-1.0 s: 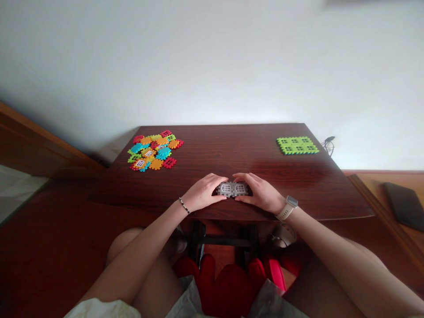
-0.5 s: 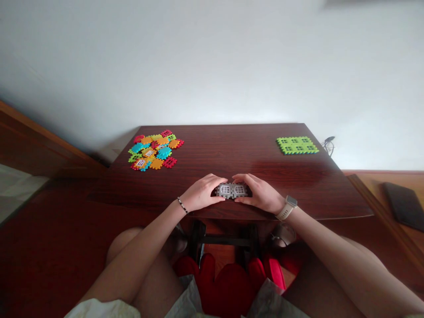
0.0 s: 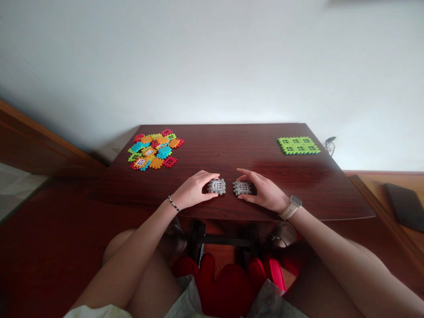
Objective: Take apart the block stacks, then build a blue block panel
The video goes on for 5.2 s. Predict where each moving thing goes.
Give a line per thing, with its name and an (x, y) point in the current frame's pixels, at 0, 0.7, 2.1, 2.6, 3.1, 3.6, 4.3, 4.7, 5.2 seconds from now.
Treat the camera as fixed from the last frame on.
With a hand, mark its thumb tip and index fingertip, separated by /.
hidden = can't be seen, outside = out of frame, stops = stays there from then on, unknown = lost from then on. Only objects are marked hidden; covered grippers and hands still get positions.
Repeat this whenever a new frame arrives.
stack of grey block tiles: (217, 186) (238, 186) (166, 154) (150, 148) (147, 151) (145, 154) stops
grey window tile: hidden hidden (207, 179) (207, 179) (207, 179) (207, 179) (220, 186) (238, 214) (231, 213)
left hand: (216, 194)/(221, 177) (238, 194)/(245, 176) (174, 157)/(169, 148) (151, 141)/(146, 138) (151, 154)/(149, 147) (182, 174)/(182, 158) (216, 173)/(223, 172) (244, 225)/(250, 203) (241, 225)/(240, 196)
right hand: (240, 196)/(236, 170) (243, 203)/(244, 161) (247, 189)/(248, 158) (247, 187)/(246, 159) (246, 187)/(243, 159) (238, 195)/(229, 175) (240, 183)/(236, 163) stops

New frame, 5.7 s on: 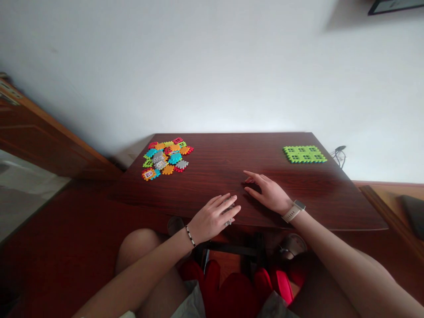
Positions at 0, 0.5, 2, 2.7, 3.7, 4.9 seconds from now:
grey window tile: (229, 221) (225, 224) hidden (182, 157) stops
stack of green and blue block tiles: (305, 154) (305, 154) (305, 154) (300, 155) (239, 183) (237, 188)
left hand: (231, 218)/(239, 209) (224, 217)/(236, 213) (195, 148)/(195, 143) (221, 180)/(225, 175) (232, 199)/(232, 177) (225, 200)/(227, 173)
right hand: (246, 188)/(242, 172) (247, 188)/(242, 174) (276, 163)/(277, 150) (301, 158)/(308, 154) (246, 190)/(247, 181) (246, 205)/(243, 174)

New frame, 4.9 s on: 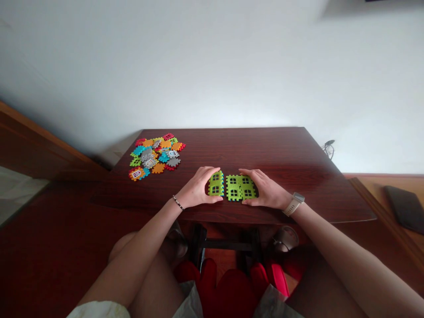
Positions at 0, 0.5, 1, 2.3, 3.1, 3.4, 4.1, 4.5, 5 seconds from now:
left hand: (221, 198)/(222, 170) (232, 209)/(235, 175) (230, 207)/(236, 176) (236, 212)/(224, 169) (228, 207)/(230, 174) (228, 202)/(230, 174) (226, 201)/(230, 176) (227, 203)/(230, 177) (225, 202)/(229, 184)
right hand: (242, 202)/(239, 171) (235, 205)/(231, 168) (236, 207)/(230, 174) (231, 185)/(229, 161) (236, 202)/(229, 175) (235, 199)/(228, 175) (235, 199)/(228, 176) (234, 202)/(226, 176) (234, 201)/(228, 182)

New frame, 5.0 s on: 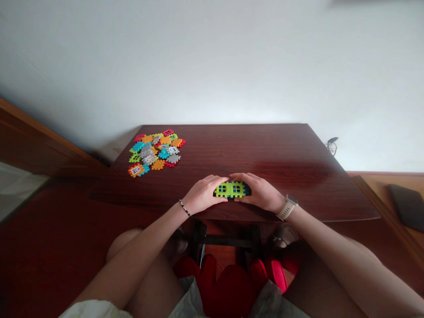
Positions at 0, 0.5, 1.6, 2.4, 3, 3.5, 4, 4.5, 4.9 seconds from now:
left hand: (226, 199)/(230, 181) (229, 201)/(233, 183) (229, 210)/(229, 187) (229, 205)/(223, 192) (221, 203)/(217, 189) (224, 201)/(220, 188) (223, 203)/(220, 189) (222, 202)/(220, 190) (216, 199)/(215, 187)
right hand: (235, 198)/(229, 178) (232, 202)/(227, 174) (230, 207)/(226, 182) (228, 200)/(229, 187) (232, 200)/(232, 185) (224, 204)/(224, 184) (228, 202)/(226, 187) (229, 203)/(226, 188) (235, 199)/(234, 184)

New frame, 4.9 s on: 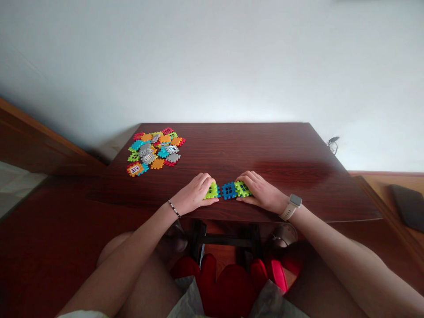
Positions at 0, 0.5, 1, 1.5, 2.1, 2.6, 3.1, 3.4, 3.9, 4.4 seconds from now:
stack of green and blue block tiles: (227, 190) (231, 190) (229, 191) (232, 182) (253, 185) (247, 185) (245, 187) (220, 175) (154, 149) (138, 147)
small bunch of green and blue tiles: hidden hidden hidden (242, 185) (262, 185) (259, 186) (258, 187) (253, 185) (257, 185) (256, 186)
left hand: (217, 199)/(215, 187) (231, 201)/(228, 185) (223, 200)/(226, 187) (233, 189)/(231, 172) (248, 195)/(247, 180) (244, 193)/(242, 179) (242, 193)/(244, 182) (221, 179)/(224, 169) (162, 151)/(153, 145) (145, 144)/(137, 144)
right hand: (236, 200)/(235, 184) (231, 200)/(230, 185) (232, 199)/(230, 185) (236, 193)/(233, 166) (254, 191)/(250, 172) (253, 190)/(246, 176) (247, 193)/(241, 172) (249, 192)/(241, 173) (259, 193)/(252, 174) (258, 193)/(250, 176)

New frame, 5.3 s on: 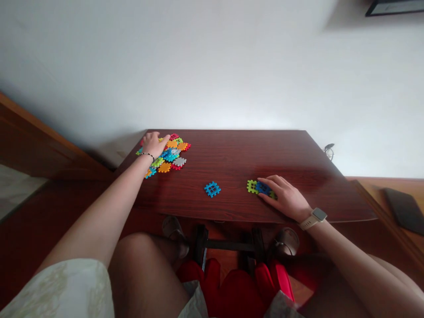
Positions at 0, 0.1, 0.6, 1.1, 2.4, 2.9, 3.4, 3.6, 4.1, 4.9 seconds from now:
blue window tile: (212, 189) (212, 189) hidden hidden (148, 157) hidden hidden hidden hidden hidden
small bunch of green and blue tiles: (260, 188) (260, 188) (261, 189) (258, 193) (246, 191) (235, 179) (175, 171) stops
left hand: (170, 139)/(161, 138) (187, 150)/(179, 148) (228, 192)/(227, 184) (214, 189)/(212, 188) (153, 155)/(149, 156) (168, 162)/(166, 153) (161, 162)/(160, 154) (154, 164)/(157, 153) (150, 156)/(142, 151) (223, 179)/(221, 168)
right hand: (260, 193)/(256, 179) (260, 195)/(254, 182) (260, 196)/(256, 182) (259, 200)/(253, 187) (223, 171)/(220, 159) (230, 183)/(227, 175) (170, 145)/(174, 143) (165, 155)/(170, 146) (169, 173)/(172, 157) (248, 184)/(249, 171)

